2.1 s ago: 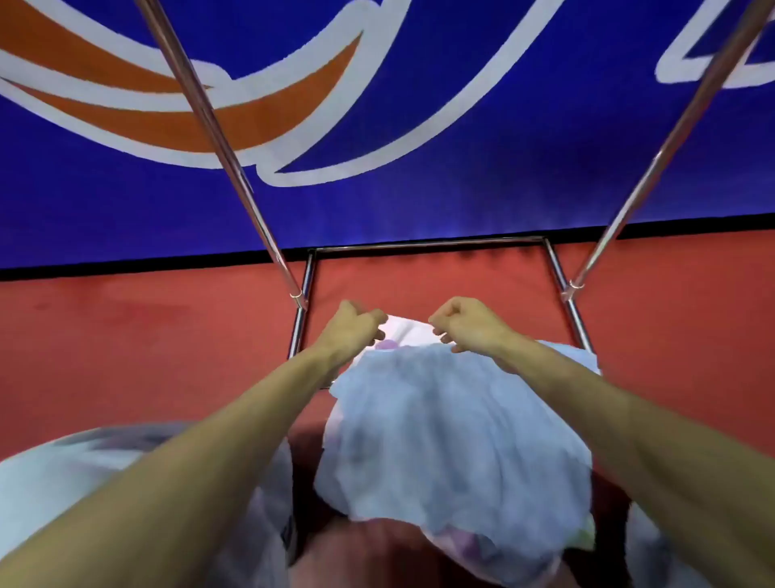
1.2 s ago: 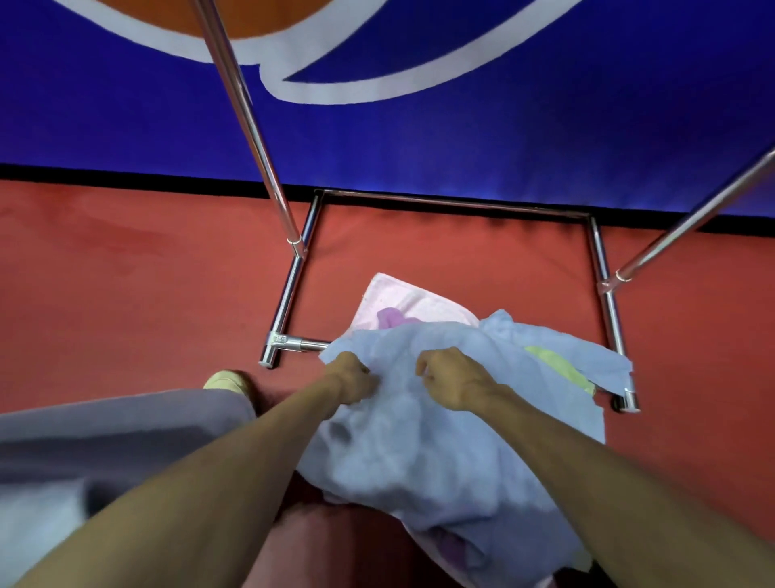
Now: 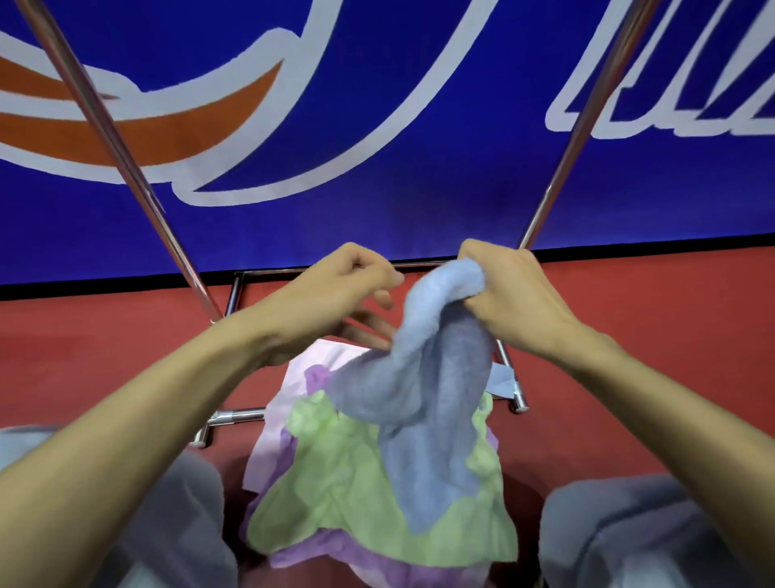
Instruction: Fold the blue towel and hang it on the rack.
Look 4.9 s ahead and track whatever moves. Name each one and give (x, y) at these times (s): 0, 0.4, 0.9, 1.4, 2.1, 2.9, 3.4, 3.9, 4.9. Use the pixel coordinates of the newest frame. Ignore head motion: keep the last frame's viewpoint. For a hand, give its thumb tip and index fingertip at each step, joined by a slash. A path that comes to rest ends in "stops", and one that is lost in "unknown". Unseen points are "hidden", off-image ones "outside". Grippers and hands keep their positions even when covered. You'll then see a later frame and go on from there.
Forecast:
light blue towel: (426, 382) (426, 336) (411, 339) (405, 357) (428, 369) (439, 377) (399, 377) (394, 357) (368, 359)
left hand: (400, 279)/(398, 278) (410, 294)/(407, 304) (394, 307)/(400, 313) (372, 237)/(375, 246) (409, 280)/(412, 267) (439, 313)/(422, 304) (358, 279)/(334, 289) (345, 304)/(312, 299) (281, 212)/(294, 241)
right hand: (457, 282)/(476, 286) (462, 234)/(480, 243) (446, 260)/(448, 255) (456, 316)/(422, 281) (436, 264)/(423, 268) (485, 237)/(516, 244) (453, 269)/(432, 258) (515, 222)/(489, 222) (472, 278)/(466, 280)

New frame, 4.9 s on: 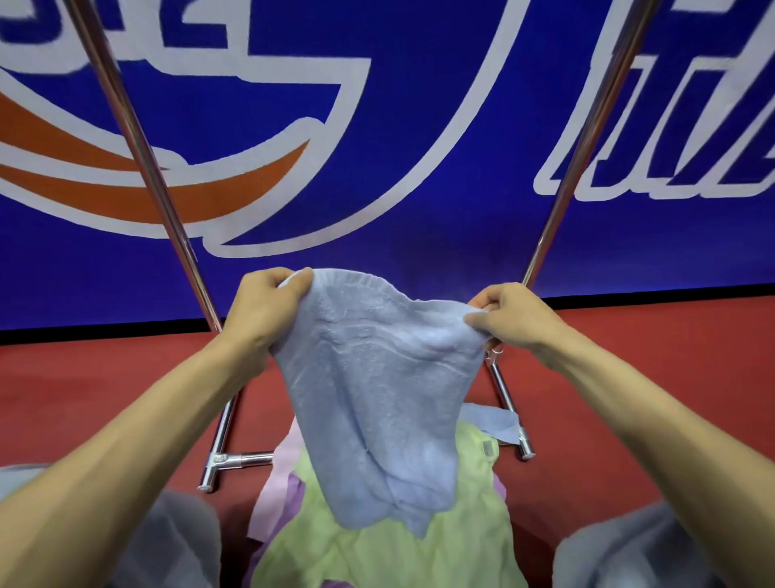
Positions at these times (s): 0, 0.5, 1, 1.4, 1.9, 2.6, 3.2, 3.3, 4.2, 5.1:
light blue towel: (381, 394) (401, 405) (399, 422) (397, 421) (414, 420) (411, 390) (395, 261) (394, 228) (398, 329) (396, 430)
left hand: (309, 267)/(319, 291) (371, 299)/(385, 305) (375, 319)/(400, 322) (371, 321)/(402, 324) (402, 345)/(400, 304) (376, 286)/(363, 307) outside outside outside (363, 303)/(366, 319)
right hand: (472, 324)/(467, 325) (422, 311)/(415, 296) (390, 335)/(388, 313) (413, 322)/(402, 314) (425, 305)/(421, 308) (469, 249)/(460, 254) outside outside outside (421, 312)/(425, 315)

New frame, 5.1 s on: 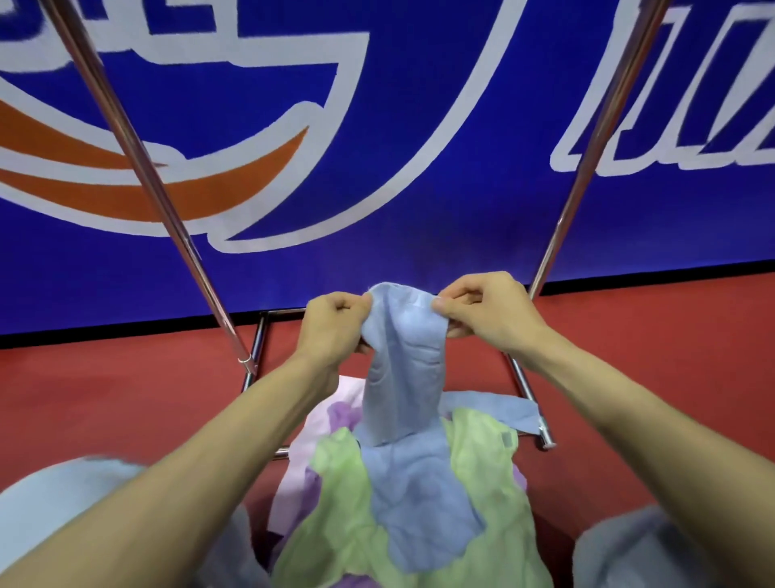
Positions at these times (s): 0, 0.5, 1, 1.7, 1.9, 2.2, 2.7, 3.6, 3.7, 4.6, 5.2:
light blue towel: (409, 430) (412, 440) (410, 442) (412, 438) (411, 430) (413, 420) (416, 408) (451, 289) (443, 272) (479, 255) (481, 276)
left hand: (370, 298)/(374, 315) (393, 314)/(409, 324) (388, 321)/(409, 323) (411, 326)/(397, 294) (405, 285)/(400, 292) (399, 256)/(404, 267) (409, 205)/(404, 226) unknown
right hand: (432, 305)/(436, 308) (419, 310)/(420, 305) (400, 339)/(401, 322) (437, 292)/(417, 291) (444, 274)/(428, 269) (436, 259)/(430, 241) (429, 247)/(430, 241) outside/(459, 94) (482, 48)/(438, 138) (478, 112)/(459, 237) outside/(421, 35)

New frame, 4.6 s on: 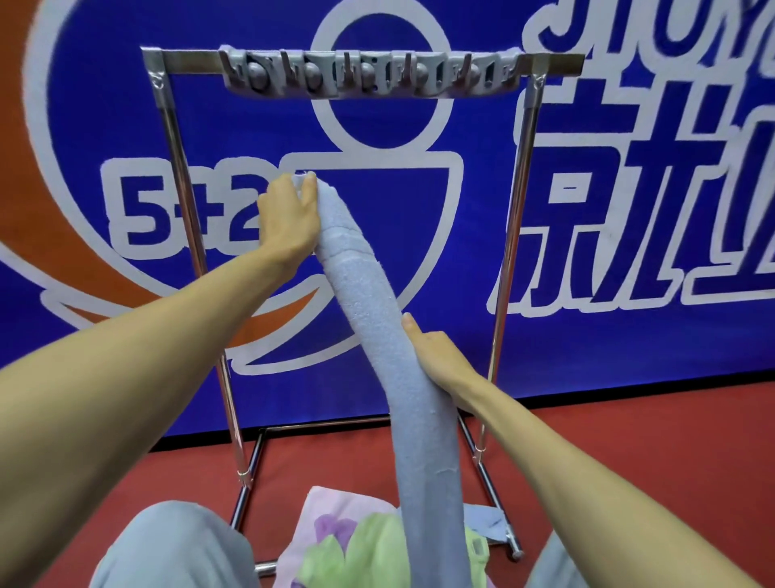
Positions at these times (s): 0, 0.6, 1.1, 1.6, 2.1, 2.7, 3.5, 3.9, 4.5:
light blue towel: (406, 376) (407, 386) (389, 357) (350, 296) (327, 302) (259, 226) (224, 143) (262, 194) (259, 210)
left hand: (305, 170)/(304, 185) (354, 308)/(362, 333) (369, 291)/(385, 322) (359, 233)/(363, 242) (340, 182)/(336, 186) (261, 144)/(272, 181) (187, 47)/(167, 66) (228, 125)/(210, 120) (243, 134)/(246, 143)
right hand: (402, 314)/(401, 367) (400, 247)/(377, 289) (408, 253)/(404, 245) (416, 271)/(413, 286) (352, 191)/(340, 222) (275, 100)/(268, 143) (212, 20)/(216, 47) (245, 92)/(247, 104) (251, 128)/(254, 131)

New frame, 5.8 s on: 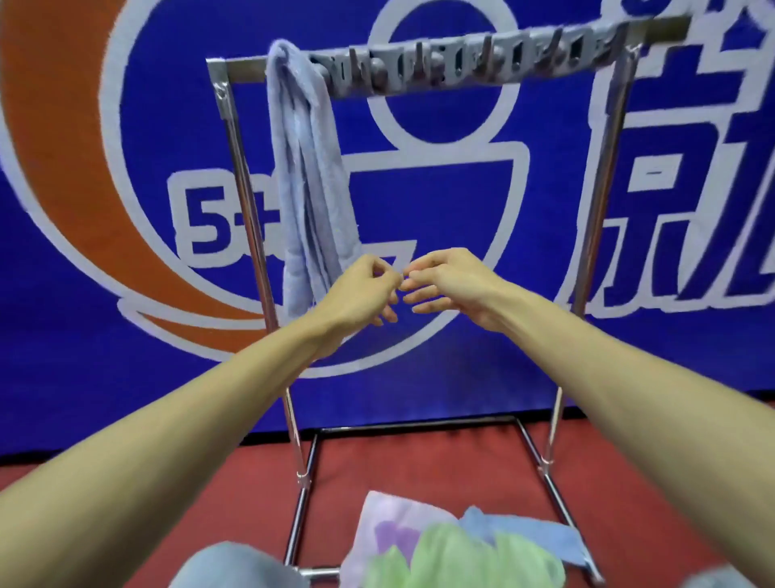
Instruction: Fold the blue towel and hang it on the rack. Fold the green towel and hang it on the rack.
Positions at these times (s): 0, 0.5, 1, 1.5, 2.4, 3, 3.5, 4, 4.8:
light green towel: (460, 560) (460, 560) (460, 560) (448, 559) (452, 516) (489, 484) (494, 498) (484, 487) (474, 487)
left hand: (396, 272)/(401, 280) (435, 475)/(437, 465) (420, 479)/(423, 477) (423, 473)/(423, 469) (444, 479)/(449, 464) (449, 406)/(432, 415) (434, 463)/(418, 468) (404, 406)/(415, 417) (411, 433)/(406, 433)
right hand: (409, 280)/(404, 277) (449, 453)/(444, 456) (409, 564)/(405, 568) (409, 587)/(404, 579) (454, 424)/(450, 426) (485, 414)/(488, 418) (512, 407)/(529, 425) (484, 421)/(524, 436) (492, 442)/(514, 446)

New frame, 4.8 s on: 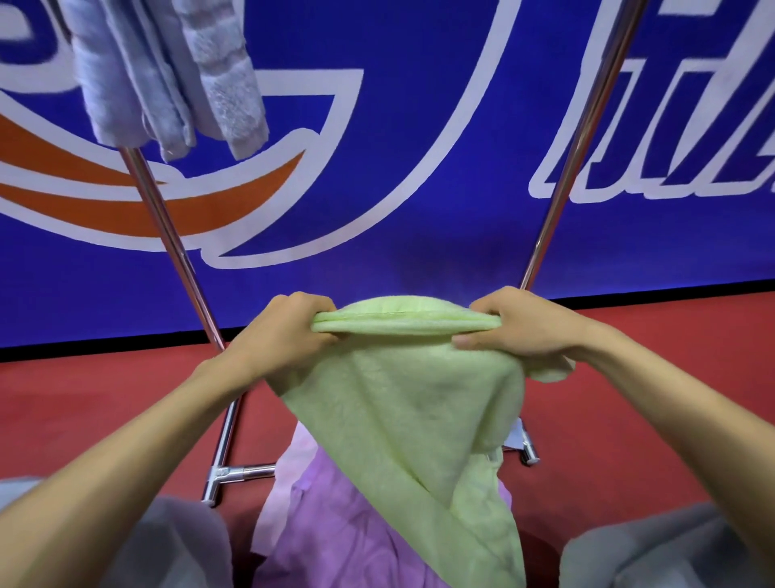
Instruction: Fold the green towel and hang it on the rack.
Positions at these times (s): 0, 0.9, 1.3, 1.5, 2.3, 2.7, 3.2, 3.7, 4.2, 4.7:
light green towel: (418, 424) (424, 422) (428, 461) (431, 468) (422, 466) (426, 469) (422, 455) (442, 351) (523, 45) (413, 222)
left hand: (343, 332)/(337, 332) (349, 305)/(337, 315) (373, 315)/(383, 326) (384, 324)/(396, 337) (364, 332)/(373, 335) (410, 377)/(402, 343) (381, 301)/(379, 310) (405, 203)/(332, 212) unknown
right hand: (449, 341)/(475, 346) (455, 311)/(514, 321) (412, 339)/(404, 341) (406, 320)/(399, 320) (419, 339)/(400, 332) (428, 341)/(407, 332) (434, 315)/(431, 311) (460, 156)/(458, 156) unknown

